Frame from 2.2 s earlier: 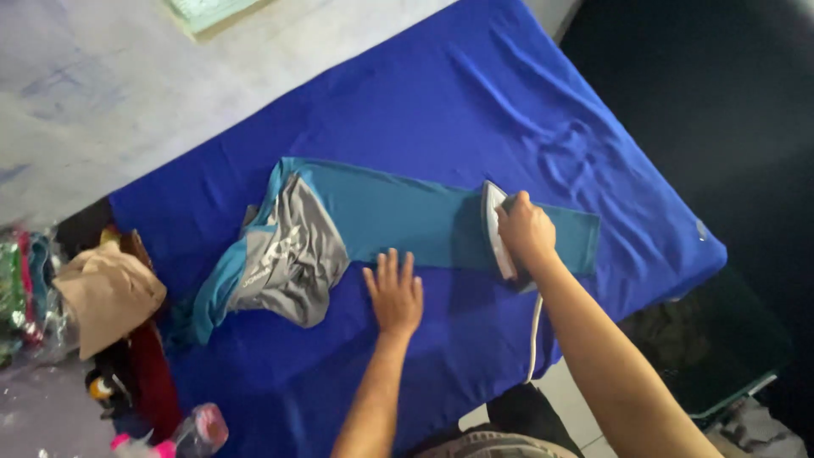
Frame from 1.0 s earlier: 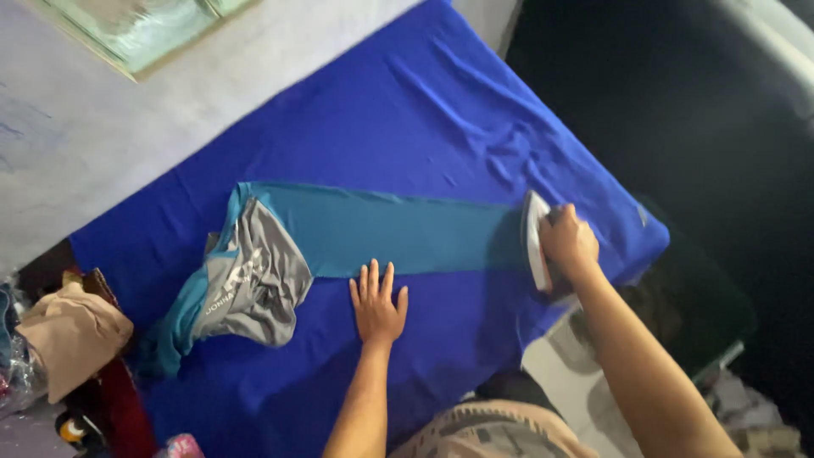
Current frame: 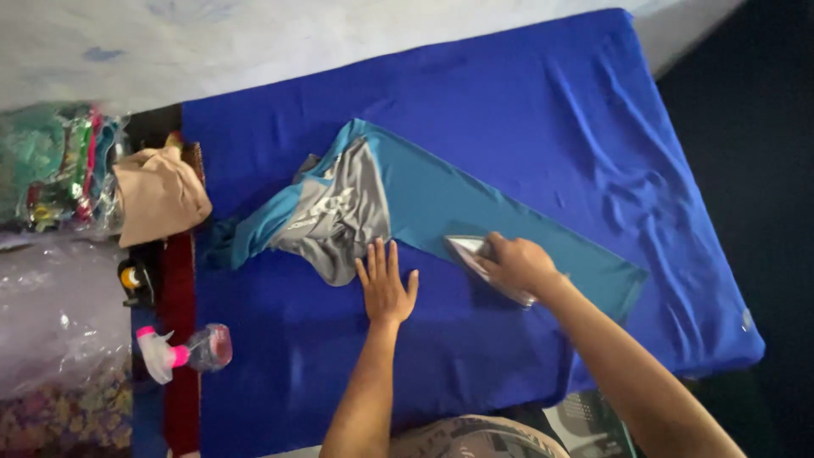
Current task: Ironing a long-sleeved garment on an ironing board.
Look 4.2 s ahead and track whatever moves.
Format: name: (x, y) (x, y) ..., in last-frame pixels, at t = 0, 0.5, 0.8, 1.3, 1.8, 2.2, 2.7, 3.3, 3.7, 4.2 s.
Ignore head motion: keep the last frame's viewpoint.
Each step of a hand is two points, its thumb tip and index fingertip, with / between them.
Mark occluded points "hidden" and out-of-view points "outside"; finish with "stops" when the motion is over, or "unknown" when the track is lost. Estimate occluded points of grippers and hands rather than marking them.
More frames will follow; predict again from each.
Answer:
corded clothes iron: (490, 267) (410, 179) (408, 173) (520, 248) (630, 304) (682, 218) (662, 231) (665, 192) stops
gray and teal long-sleeved shirt: (382, 207) (382, 207) (382, 207) (382, 207) (382, 207) (382, 207) (382, 207) (382, 207) (382, 207) (367, 248)
left hand: (416, 272)/(390, 242) (413, 270)/(386, 240) (413, 271)/(388, 241) (413, 273)/(392, 244) (424, 277)/(414, 250) (463, 315)/(447, 285) (465, 322)/(451, 293) (465, 326)/(450, 299) (464, 328)/(448, 299) (428, 279)/(414, 269)
right hand: (479, 259)/(491, 243) (385, 153)/(405, 143) (384, 145)/(404, 135) (520, 218)/(541, 220) (649, 272)/(672, 285) (715, 225)/(714, 229) (689, 246)/(681, 248) (700, 237)/(712, 234) (548, 253)/(574, 230) (459, 355)/(457, 357)

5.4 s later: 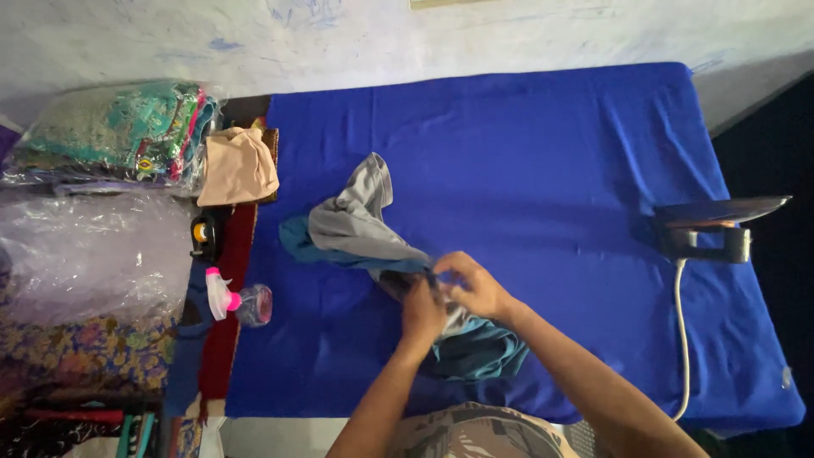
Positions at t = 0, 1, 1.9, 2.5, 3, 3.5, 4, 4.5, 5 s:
gray and teal long-sleeved shirt: (401, 267) (459, 250) (410, 243) (427, 243) (427, 245) (405, 241) (424, 235) (415, 249) (429, 256)
clear spray bottle with pink nozzle: (242, 303) (242, 303) (242, 303) (261, 286) (222, 268) (225, 260) stops
left hand: (443, 292)/(431, 279) (469, 347)/(464, 311) (371, 314)/(349, 297) (283, 293)/(255, 296) (252, 276)/(215, 275) (386, 305)/(376, 292) (375, 301)/(373, 288) (304, 270)/(311, 270) (384, 297)/(371, 262)
right hand: (445, 288)/(437, 269) (502, 260)/(518, 231) (485, 249)/(483, 254) (480, 255)/(489, 263) (480, 258)/(492, 269) (447, 251)/(471, 227) (527, 222)/(520, 227) (560, 264)/(551, 261) (510, 272)/(516, 279)

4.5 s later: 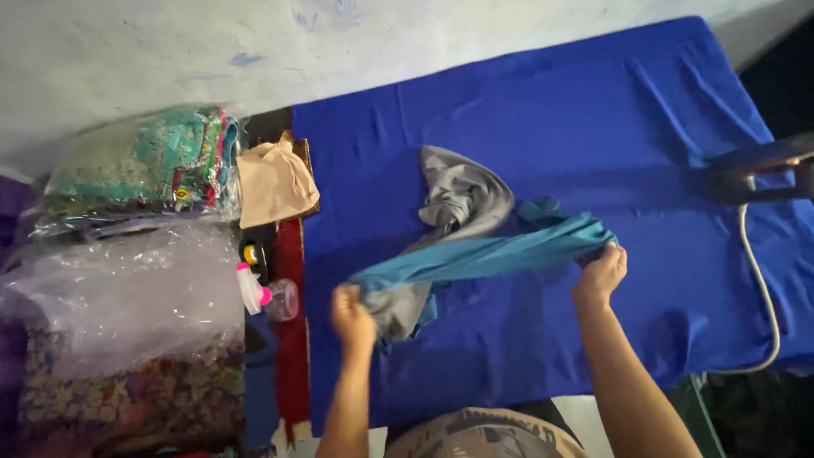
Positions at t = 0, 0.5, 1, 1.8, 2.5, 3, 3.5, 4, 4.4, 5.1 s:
gray and teal long-sleeved shirt: (458, 248) (473, 253) (433, 251) (450, 261) (438, 265) (448, 277) (439, 271) (427, 259) (419, 244) (423, 257)
left hand: (356, 287)/(361, 286) (440, 303)/(421, 269) (393, 311)/(365, 275) (423, 339)/(416, 325) (403, 331)/(397, 317) (465, 279)/(463, 268) (437, 255)/(429, 246) (394, 208)/(383, 200) (449, 236)/(439, 227) (375, 327)/(384, 323)
right hand: (613, 243)/(602, 241) (560, 258)/(566, 264) (575, 244)/(573, 242) (639, 250)/(638, 254) (629, 248)/(625, 248) (649, 254)/(645, 256) (633, 265)/(669, 254) (640, 250)/(652, 244) (637, 245)/(656, 250) (657, 255)/(668, 261)

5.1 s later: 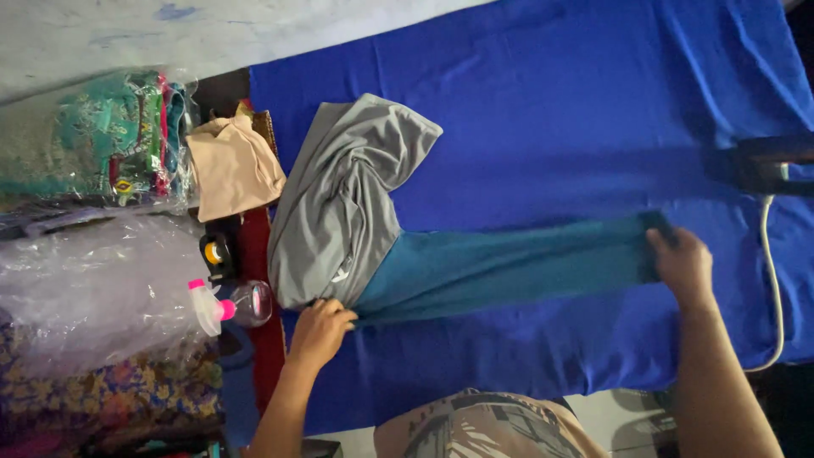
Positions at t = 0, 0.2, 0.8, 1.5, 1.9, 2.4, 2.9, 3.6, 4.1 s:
left hand: (342, 321)/(352, 315) (379, 274)/(373, 267) (404, 224)/(398, 216) (410, 318)/(398, 298) (382, 314)/(381, 312) (378, 331)/(376, 323) (366, 325)/(372, 318) (391, 279)/(394, 273) (408, 222)/(407, 222)
right hand: (652, 231)/(663, 237) (638, 238)/(658, 236) (638, 212)/(657, 212) (638, 240)/(652, 245) (642, 237)/(656, 235) (651, 231)/(669, 229) (653, 230)/(669, 231) (634, 211)/(644, 212) (499, 215)/(499, 211)

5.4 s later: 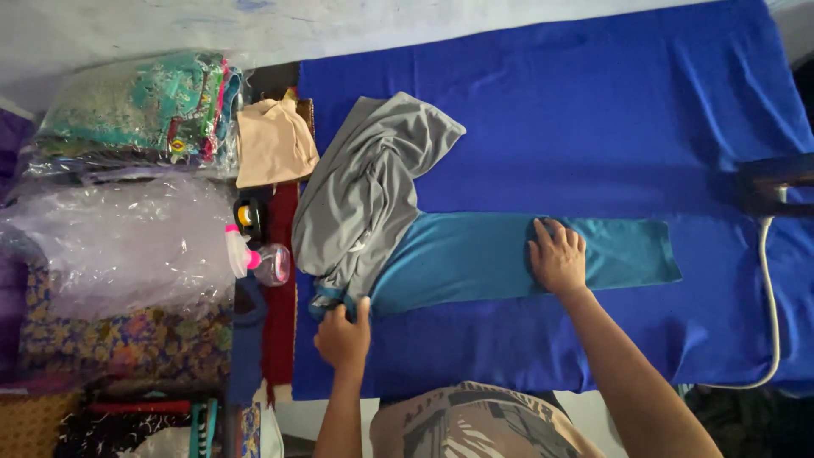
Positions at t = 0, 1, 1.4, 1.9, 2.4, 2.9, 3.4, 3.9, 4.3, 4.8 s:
corded clothes iron: (780, 187) (780, 187) (780, 187) (780, 187) (780, 187) (780, 187) (794, 176) (702, 174) (501, 255) (608, 250)
gray and teal long-sleeved shirt: (410, 226) (415, 229) (417, 229) (429, 226) (425, 224) (431, 214) stops
left hand: (366, 301)/(347, 313) (340, 282)/(316, 282) (360, 240)/(350, 228) (417, 271)/(404, 241) (421, 272)/(411, 242) (435, 269)/(420, 240) (448, 268)/(433, 234) (446, 268)/(432, 234) (439, 266)/(427, 234) (438, 272)/(422, 237)
right hand: (531, 244)/(538, 221) (538, 250)/(545, 224) (540, 251)/(546, 226) (548, 256)/(555, 229) (621, 247)/(646, 227) (787, 219)/outside (781, 190)/(809, 194) (682, 186)/(701, 182) (487, 243)/(506, 240) (596, 230)/(616, 234)

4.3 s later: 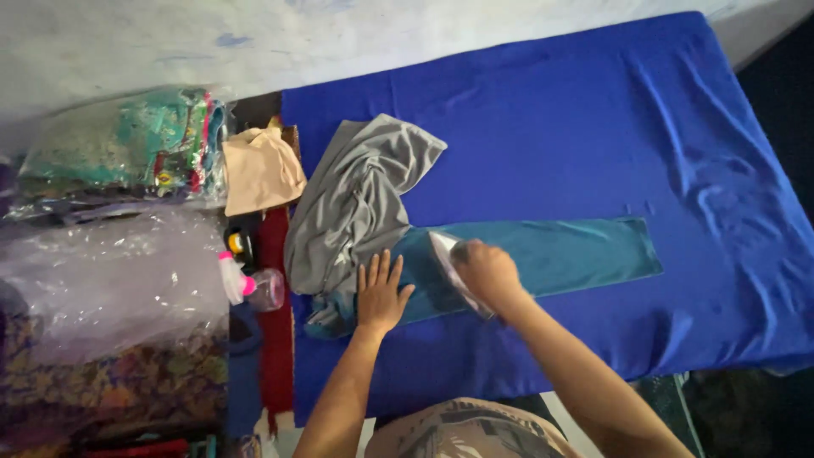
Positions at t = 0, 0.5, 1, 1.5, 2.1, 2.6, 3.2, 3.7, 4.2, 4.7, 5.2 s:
corded clothes iron: (462, 271) (559, 256) (462, 257) (439, 271) (422, 274) (409, 284) (396, 299) (391, 303) (395, 310) (402, 304) (437, 295)
left hand: (412, 284)/(398, 254) (411, 290)/(393, 257) (410, 304)/(385, 263) (412, 320)/(371, 265) (398, 328)/(360, 264) (372, 330)/(351, 282) (347, 339)/(330, 304) (317, 341)/(292, 339) (308, 334)/(301, 338) (348, 316)/(340, 315) (357, 311)/(356, 304)
right hand: (455, 258)/(473, 253) (560, 236)/(580, 238) (460, 246)/(479, 240) (429, 271)/(443, 257) (411, 284)/(426, 267) (403, 295)/(415, 279) (389, 310)/(402, 298) (384, 313)/(396, 300) (388, 321)/(398, 303) (396, 317)/(405, 298) (431, 307)/(444, 291)

